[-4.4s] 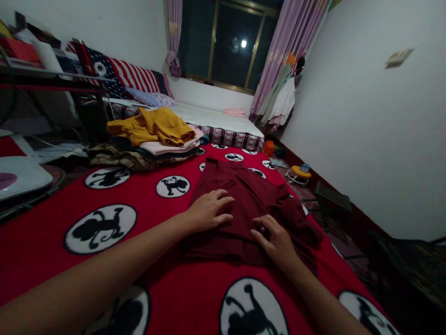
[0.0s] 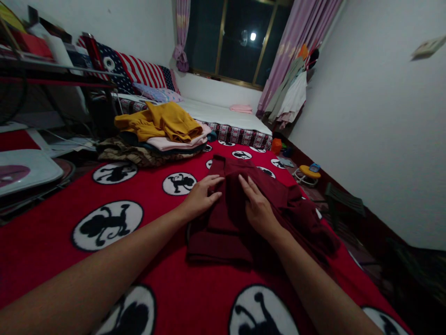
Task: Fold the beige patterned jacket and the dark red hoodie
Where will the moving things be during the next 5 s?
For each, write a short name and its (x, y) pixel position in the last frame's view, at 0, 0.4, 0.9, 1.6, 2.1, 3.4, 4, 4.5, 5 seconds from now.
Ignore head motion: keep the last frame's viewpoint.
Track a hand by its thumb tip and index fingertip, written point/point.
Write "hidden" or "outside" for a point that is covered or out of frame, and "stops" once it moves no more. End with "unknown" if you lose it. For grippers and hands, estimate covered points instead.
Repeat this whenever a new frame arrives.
dark red hoodie: (245, 208) (244, 207) (245, 209) (244, 208) (248, 210) (249, 212) (247, 208) (253, 214) (254, 213)
left hand: (221, 193)/(226, 179) (229, 209)/(229, 195) (225, 219)/(228, 213) (228, 201)/(229, 201) (237, 217)/(239, 196) (237, 220)/(240, 200) (237, 221)/(240, 199) (238, 219)/(239, 199) (235, 215)/(242, 208)
right hand: (248, 202)/(238, 177) (248, 202)/(246, 180) (251, 203)/(247, 198) (253, 193)/(248, 187) (239, 206)/(234, 199) (283, 177)/(284, 177) (257, 167)/(259, 167) (289, 194)/(291, 186) unknown

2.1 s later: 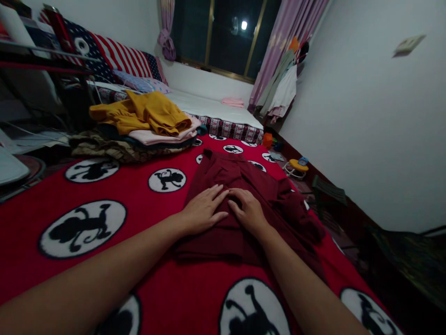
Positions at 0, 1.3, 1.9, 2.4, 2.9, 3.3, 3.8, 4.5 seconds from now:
left hand: (228, 212)/(230, 190) (228, 215)/(231, 194) (228, 215)/(231, 194) (229, 214)/(230, 194) (226, 210)/(233, 202) (224, 212)/(233, 212) (218, 198)/(228, 190) (219, 157)/(220, 159)
right hand: (230, 201)/(225, 194) (274, 171)/(275, 170) (248, 161)/(250, 161) (279, 187)/(281, 179) unknown

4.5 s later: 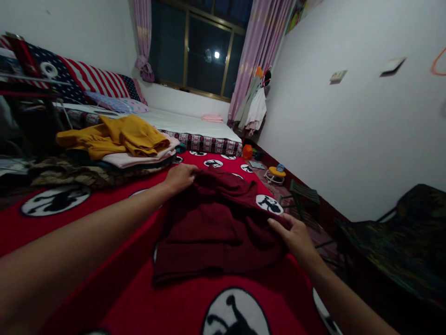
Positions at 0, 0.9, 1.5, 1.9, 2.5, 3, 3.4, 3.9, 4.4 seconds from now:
dark red hoodie: (220, 220) (210, 219) (210, 219) (208, 219) (211, 220) (209, 215) (206, 212) (206, 212) (205, 219)
left hand: (197, 174)/(199, 175) (189, 185)/(189, 177) (197, 190)/(196, 189) (176, 171)/(175, 172) (196, 193)/(198, 186) (194, 196)/(200, 191) (198, 241)/(208, 239) (204, 226)/(206, 229) (201, 190)/(206, 190)
right hand: (269, 220)/(273, 226) (248, 191)/(245, 184) (236, 176)/(233, 175) (235, 173)/(233, 173) (232, 178)/(232, 174) (224, 211)/(223, 198) (221, 215)/(217, 197) (212, 199)/(210, 197) (197, 211)/(196, 197)

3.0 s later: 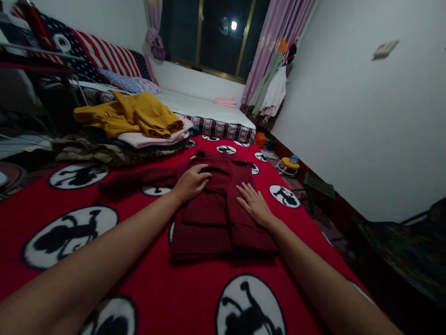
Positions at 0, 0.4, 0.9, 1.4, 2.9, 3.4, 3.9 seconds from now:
left hand: (208, 181)/(213, 177) (213, 226)/(223, 225) (219, 212)/(220, 215) (216, 176)/(221, 176) (217, 153)/(214, 157) (224, 166)/(226, 167) (220, 170)/(223, 167)
right hand: (237, 198)/(236, 186) (236, 203)/(233, 184) (227, 185)/(224, 183) (211, 197)/(210, 182) (247, 162)/(245, 162) (229, 169)/(228, 163) (219, 183)/(221, 173)

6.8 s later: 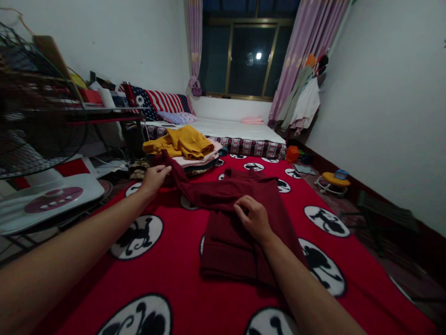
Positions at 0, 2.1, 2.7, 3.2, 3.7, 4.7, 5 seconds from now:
left hand: (174, 169)/(172, 173) (222, 186)/(224, 182) (221, 178)/(222, 176) (240, 201)/(241, 202) (242, 199)/(243, 201) (226, 193)/(229, 192) (227, 191)/(229, 191)
right hand: (235, 205)/(233, 209) (278, 185)/(278, 194) (270, 197)/(261, 197) (264, 188)/(262, 186) (261, 176)/(265, 177) (286, 247)/(266, 236) (267, 219)/(267, 221)

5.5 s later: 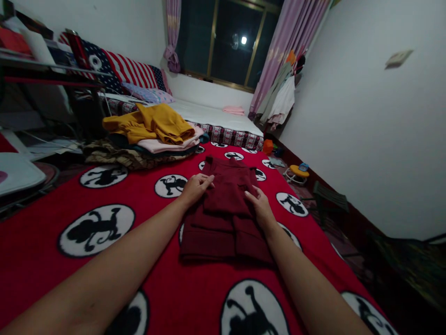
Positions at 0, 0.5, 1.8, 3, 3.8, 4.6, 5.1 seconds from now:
left hand: (214, 177)/(214, 187) (218, 188)/(216, 185) (194, 201)/(194, 201) (218, 252)/(231, 240) (227, 261)/(231, 271) (225, 203)/(221, 187) (228, 211)/(225, 190)
right hand: (245, 191)/(248, 185) (253, 193)/(257, 185) (265, 209)/(265, 209) (253, 254)/(242, 233) (249, 233)/(244, 238) (245, 193)/(247, 191) (244, 197)/(251, 194)

